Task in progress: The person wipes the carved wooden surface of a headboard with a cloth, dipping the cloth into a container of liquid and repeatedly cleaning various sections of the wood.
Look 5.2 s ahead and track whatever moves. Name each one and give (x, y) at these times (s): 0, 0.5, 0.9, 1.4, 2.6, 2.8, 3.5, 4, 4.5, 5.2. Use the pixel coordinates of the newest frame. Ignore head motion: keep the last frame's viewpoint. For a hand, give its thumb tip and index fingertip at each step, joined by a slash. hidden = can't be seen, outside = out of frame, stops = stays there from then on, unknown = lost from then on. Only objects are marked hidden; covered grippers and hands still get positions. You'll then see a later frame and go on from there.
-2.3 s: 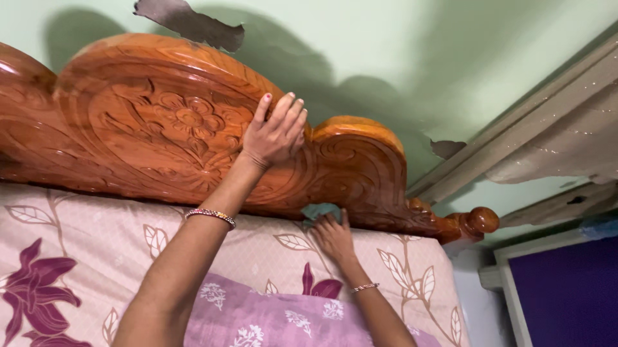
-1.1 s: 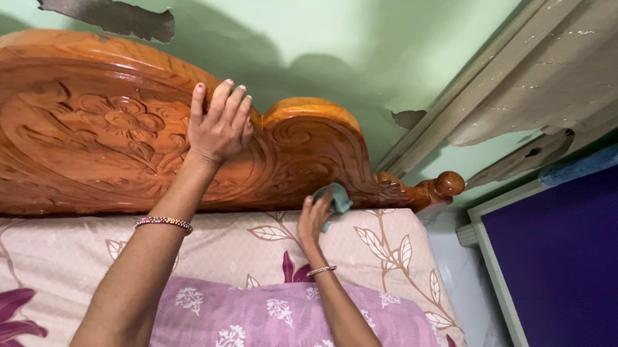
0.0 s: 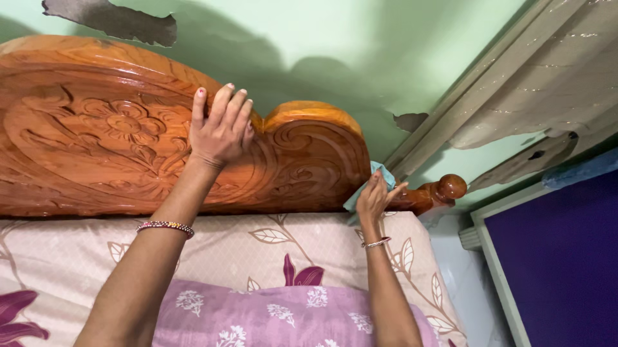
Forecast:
light blue cloth: (375, 183) (372, 185) (362, 168) (322, 148) (174, 151) (157, 123) (109, 130) (148, 135) (62, 88) (132, 114)
left hand: (248, 119)/(247, 97) (247, 120)/(245, 100) (247, 123)/(244, 101) (249, 123)/(246, 102) (236, 156)/(218, 136) (206, 132)/(200, 122) (161, 134)/(145, 115) (211, 153)/(208, 137) (70, 87)/(40, 45) (191, 95)/(134, 86)
right hand: (375, 176)/(377, 169) (378, 169)/(374, 162) (373, 169)/(370, 143) (266, 174)/(292, 123) (238, 93)/(269, 112) (242, 96)/(269, 115) (251, 96)/(267, 117) stops

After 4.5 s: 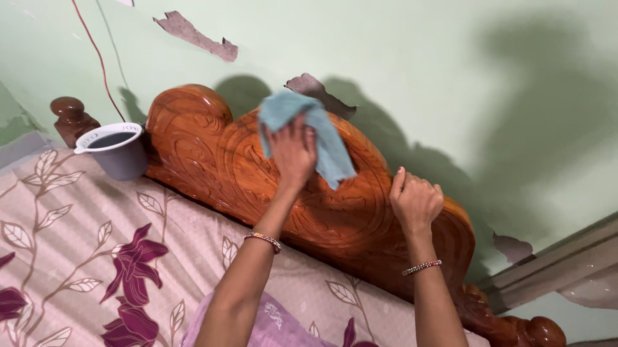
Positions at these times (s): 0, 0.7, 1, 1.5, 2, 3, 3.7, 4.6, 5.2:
light blue cloth: (307, 127) (319, 152) (297, 186) (282, 152) (274, 197) (283, 177) (339, 209) (339, 212) (312, 220)
left hand: (314, 129)/(309, 105) (359, 153)/(329, 137) (320, 190)/(298, 181) (312, 156)/(292, 146) (298, 197)/(276, 190) (317, 175)/(297, 168) (367, 226)/(361, 210) (368, 229)/(359, 213) (337, 231)/(328, 212)

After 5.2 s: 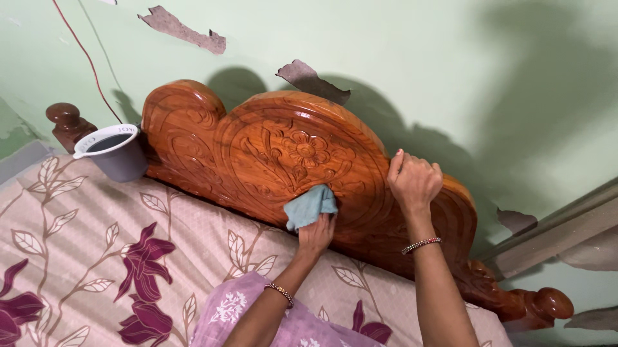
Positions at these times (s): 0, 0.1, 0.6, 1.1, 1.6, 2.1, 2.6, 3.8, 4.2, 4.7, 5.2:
light blue cloth: (310, 206) (314, 203) (317, 201) (320, 208) (339, 198) (295, 205) (293, 214) (347, 199) (322, 127) (237, 127) (332, 130)
left hand: (336, 215)/(325, 197) (339, 212)/(331, 195) (341, 214)/(337, 195) (330, 227)/(333, 221) (360, 214)/(356, 198) (327, 207)/(308, 208) (334, 214)/(314, 214) (364, 215)/(362, 199) (343, 134)/(330, 135) (274, 119)/(235, 110) (377, 140)/(362, 123)

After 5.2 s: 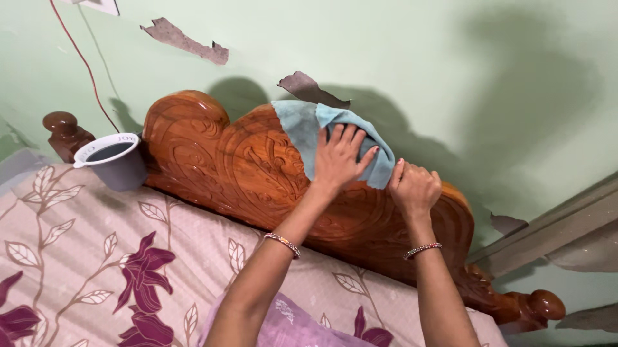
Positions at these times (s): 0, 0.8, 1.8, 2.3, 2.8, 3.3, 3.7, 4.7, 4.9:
light blue cloth: (331, 137) (263, 127) (160, 122) (198, 145) (203, 150) (204, 149) (204, 151) (232, 126) (222, 124)
left hand: (375, 147)/(361, 130) (254, 116)/(245, 116) (186, 103)/(187, 86) (209, 123)/(208, 93) (213, 124)/(208, 93) (214, 125)/(206, 95) (215, 124)/(207, 92) (242, 111)/(241, 96) (243, 123)/(235, 101)

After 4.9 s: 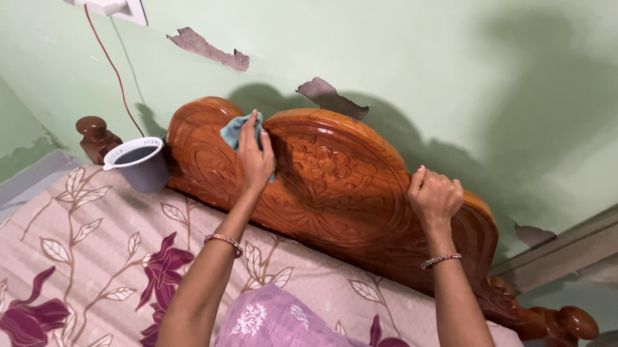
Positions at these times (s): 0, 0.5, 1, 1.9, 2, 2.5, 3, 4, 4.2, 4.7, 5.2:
light blue cloth: (241, 133) (343, 135) (362, 146) (391, 167) (379, 160) (293, 135) (299, 209) (347, 223) (383, 223) (384, 192) (344, 198)
left hand: (262, 132)/(255, 111) (380, 159)/(395, 136) (370, 134)/(365, 107) (405, 170)/(398, 146) (394, 152)/(383, 129) (292, 131)/(273, 116) (298, 200)/(274, 196) (363, 226)/(334, 221) (404, 238)/(376, 220) (406, 216)/(387, 190) (360, 207)/(335, 189)

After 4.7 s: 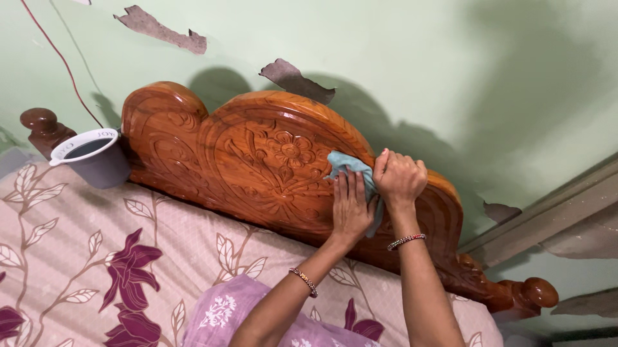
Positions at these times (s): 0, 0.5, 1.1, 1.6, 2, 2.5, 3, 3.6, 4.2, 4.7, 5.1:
light blue cloth: (353, 174) (313, 182) (270, 139) (252, 141) (293, 150) (368, 224) (441, 205) (403, 212) (422, 212) (379, 209) (416, 235)
left hand: (376, 198)/(356, 172) (330, 191)/(304, 173) (262, 127)/(225, 122) (271, 131)/(234, 125) (318, 170)/(300, 138) (373, 219)/(375, 192) (363, 146)/(358, 126) (355, 146)/(354, 126) stops
right hand: (388, 149)/(389, 162) (388, 148)/(388, 164) (388, 150)/(388, 164) (390, 150)/(389, 168) (392, 150)/(391, 166) (379, 225)/(383, 208) (436, 208)/(457, 195) (390, 220)/(398, 203) (406, 217)/(416, 198) (367, 217)/(367, 203) (405, 239)/(419, 224)

